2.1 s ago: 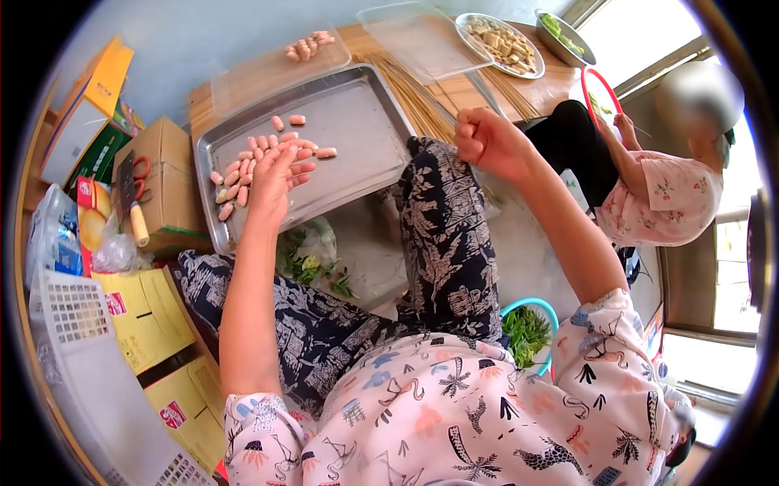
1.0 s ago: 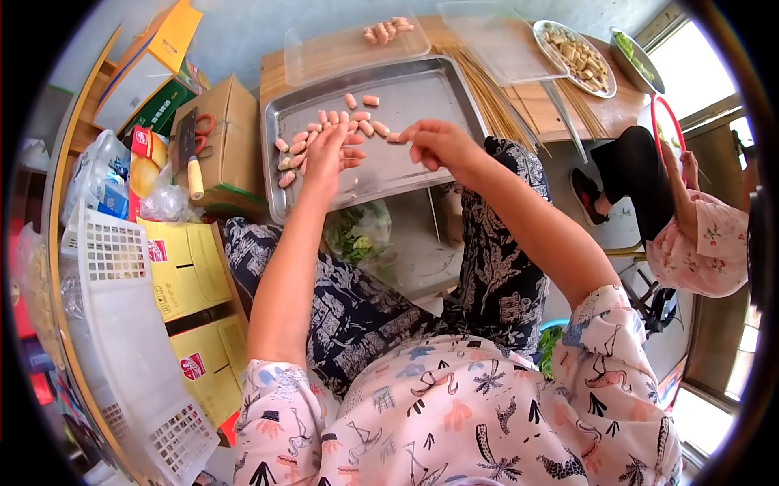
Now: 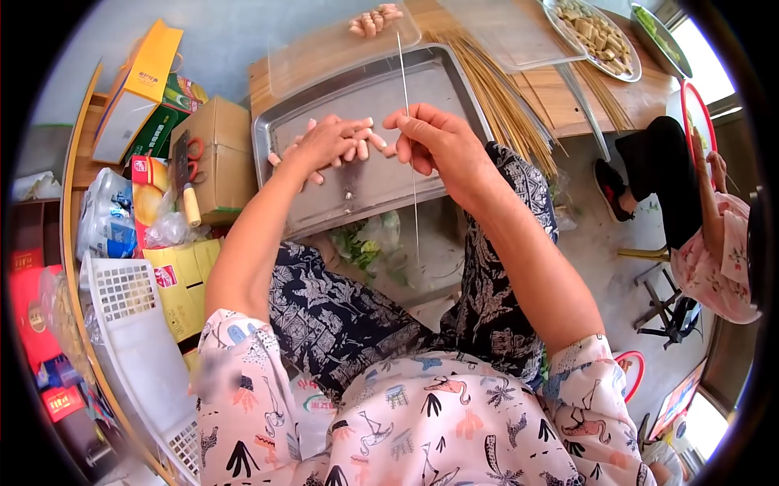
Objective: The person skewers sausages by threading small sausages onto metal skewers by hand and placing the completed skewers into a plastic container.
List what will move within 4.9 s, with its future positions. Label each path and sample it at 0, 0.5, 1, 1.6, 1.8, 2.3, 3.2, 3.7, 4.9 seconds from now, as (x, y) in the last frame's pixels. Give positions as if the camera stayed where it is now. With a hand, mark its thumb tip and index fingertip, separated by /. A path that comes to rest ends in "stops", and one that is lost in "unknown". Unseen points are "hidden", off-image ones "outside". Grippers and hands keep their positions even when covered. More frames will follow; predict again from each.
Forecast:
thin metal skewer: (410, 146) (414, 149) (439, 139) (428, 147) (418, 148) (394, 225) (390, 224) (391, 223) (407, 212)
small pink sausage: hidden hidden hidden (367, 175) (358, 159) (312, 142) (307, 143) (308, 141) (363, 146)
left hand: (360, 142)/(364, 133) (323, 134)/(318, 120) (407, 148)/(408, 138) (371, 174)/(371, 166) (360, 159)/(356, 156) (299, 146)/(313, 139) (296, 144)/(312, 139) (298, 144)/(316, 138) (348, 165)/(352, 163)
right hand: (403, 118)/(392, 130) (409, 119)/(397, 128) (441, 102)/(426, 107) (427, 111)/(414, 118) (414, 120)/(400, 127) (369, 193)/(355, 197) (358, 200)/(346, 205) (362, 199)/(349, 204) (378, 171)/(367, 176)

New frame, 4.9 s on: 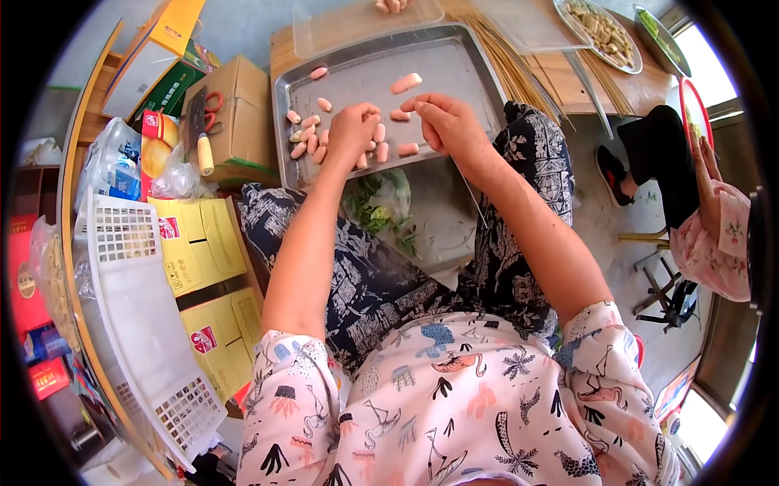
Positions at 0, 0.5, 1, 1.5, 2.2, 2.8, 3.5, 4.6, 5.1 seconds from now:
thin metal skewer: (443, 147) (448, 147) (444, 153) (434, 164) (433, 165) (432, 164) (433, 158) (443, 157) (436, 162)
small pink sausage: (405, 84) (409, 85) (394, 99) (382, 115) (381, 117) (380, 115) (385, 111) (391, 109) (383, 118)
small pink sausage: hidden hidden (363, 99) (346, 95) (348, 94) (355, 97) (378, 102) (380, 102) (372, 110)
left hand: (376, 115)/(378, 116) (392, 140)/(387, 131) (362, 97)/(367, 100) (339, 95)/(347, 92) (337, 96)/(346, 89) (348, 95)/(347, 91) (371, 102)/(366, 90) (346, 97)/(355, 100) (336, 98)/(348, 98)
right hand: (419, 107)/(406, 112) (422, 104)/(408, 112) (413, 120)/(403, 130) (403, 131)/(392, 142) (400, 134)/(392, 146) (400, 134)/(391, 145) (403, 129)/(395, 138) (411, 129)/(401, 137) (403, 136)/(397, 144)

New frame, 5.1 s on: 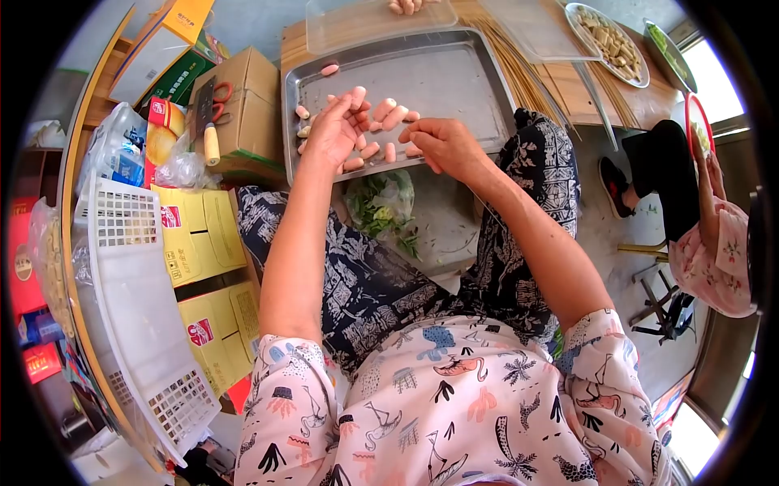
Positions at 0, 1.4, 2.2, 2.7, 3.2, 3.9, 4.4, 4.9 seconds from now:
small pink sausage: (394, 118) (393, 122) (393, 121) (389, 117) (384, 114) (413, 113) (413, 114) (402, 128)
small pink sausage: (383, 109) (382, 113) (382, 112) (381, 109) (375, 106) (405, 103) (405, 104) (393, 119)
small pink sausage: (357, 97) (360, 97) (366, 99) (373, 100) (368, 97) (398, 94) (397, 95) (384, 112)
small pink sausage: hidden hidden hidden hidden hidden hidden (375, 104) (355, 97)
left hand: (348, 95)/(359, 96) (346, 94)/(364, 97) (358, 94)/(375, 98) (364, 95)/(381, 100) (363, 91)/(371, 104) (389, 145)/(383, 143) (377, 106)/(384, 109) (346, 96)/(357, 93)

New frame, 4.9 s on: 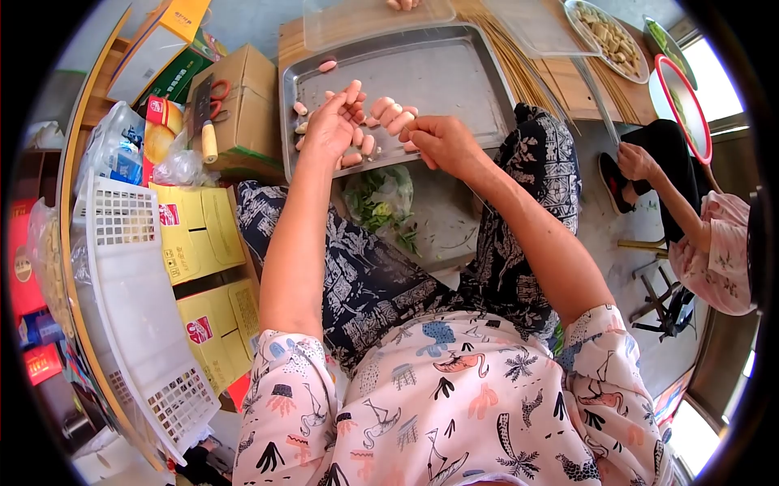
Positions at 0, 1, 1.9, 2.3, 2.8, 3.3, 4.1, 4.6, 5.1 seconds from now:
thin metal skewer: (441, 162) (440, 162) (441, 163) (441, 160) (438, 158) (435, 155) (433, 148) (402, 130) (405, 114)
small pink sausage: (400, 123) (400, 124) (401, 123) (400, 119) (398, 118) (397, 115) (395, 108) (358, 99) (352, 85)
small pink sausage: (391, 114) (389, 115) (390, 115) (391, 111) (388, 110) (388, 106) (387, 99) (350, 92) (343, 81)
small pink sausage: (382, 107) (381, 108) (381, 108) (382, 104) (380, 102) (378, 97) (378, 91) (340, 87) (334, 77)
small pink sausage: (353, 92) (351, 91) (359, 93) (368, 93) (367, 91) (367, 88) (369, 85) (332, 82) (327, 73)
left hand: (344, 92)/(355, 88) (345, 88)/(354, 90) (350, 88)/(365, 92) (362, 88)/(376, 94) (373, 94)/(376, 91) (372, 88)/(376, 83) (400, 103)/(393, 97) (366, 92)/(359, 86) (343, 79)/(348, 73)
right hand: (414, 134)/(407, 142) (413, 136)/(406, 142) (412, 136)/(408, 144) (411, 133)/(406, 140) (410, 130)/(403, 138) (409, 129)/(403, 135) (410, 125)/(401, 130) (411, 131)/(410, 132) (416, 119)/(411, 117)

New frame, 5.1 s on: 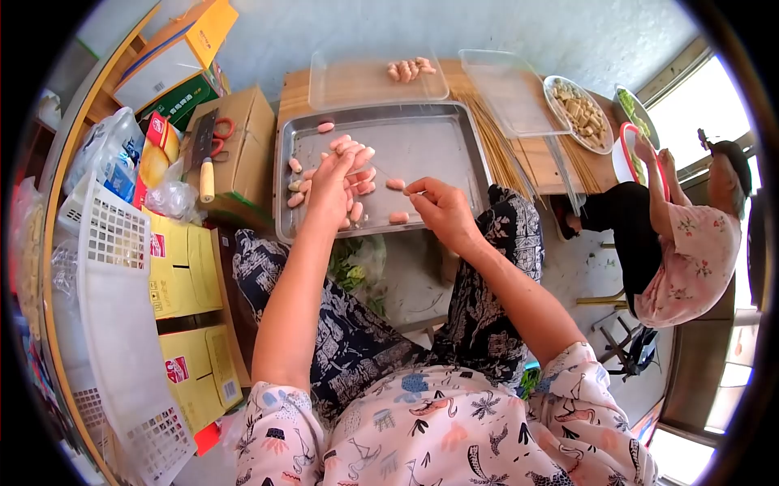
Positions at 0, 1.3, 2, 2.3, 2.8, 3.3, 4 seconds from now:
thin metal skewer: (404, 191) (406, 90) hidden hidden hidden hidden hidden
small pink sausage: (362, 158) (391, 72) hidden hidden hidden hidden hidden
small pink sausage: (354, 152) (387, 69) hidden hidden hidden hidden hidden
small pink sausage: (347, 147) (381, 66) hidden hidden hidden hidden hidden
small pink sausage: (341, 142) (376, 62) hidden hidden hidden hidden hidden
left hand: (353, 150)/(355, 144) (367, 147)/(379, 147) (361, 153)/(368, 151) (368, 159)/(373, 158) (382, 163)/(388, 163) stops
right hand: (415, 197)/(411, 195) (386, 78)/(404, 64) (530, 166)/(528, 171) (548, 217)/(547, 220) (537, 199)/(537, 200) stops

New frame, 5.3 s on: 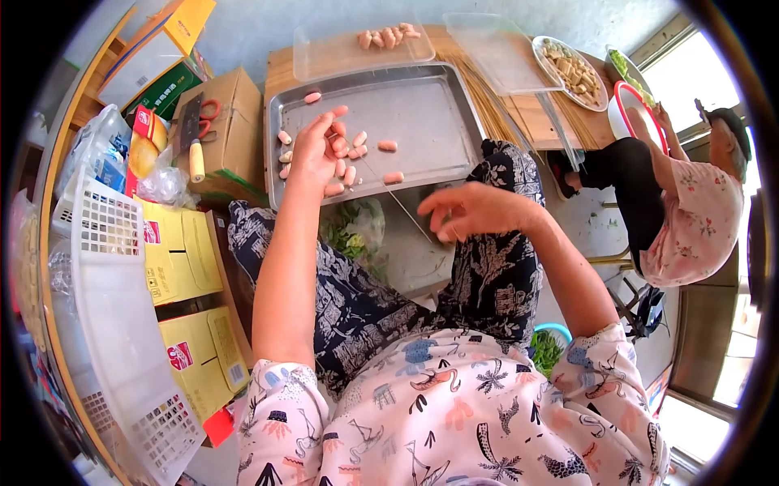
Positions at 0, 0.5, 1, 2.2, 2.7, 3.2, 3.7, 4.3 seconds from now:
thin metal skewer: (420, 227) (437, 185) (437, 192) (428, 186) (428, 188) (427, 188) (427, 186) (433, 185)
small pink sausage: (393, 177) (393, 177) (393, 177) (356, 126) (359, 127) (360, 126) (374, 130) (396, 132)
left hand: (331, 114)/(345, 111) (392, 137)/(397, 138) (398, 179)/(388, 174) (348, 123)/(357, 132) (351, 124)/(359, 132) (356, 123)/(364, 127) (369, 126)/(380, 129) (358, 166)/(358, 156)
right hand: (440, 230)/(424, 215) (424, 151)/(414, 157) (429, 150)/(415, 157) (417, 172)/(400, 175) (416, 172)/(400, 176) (416, 173)/(399, 176) (412, 170)/(397, 172) (417, 161)/(402, 163)

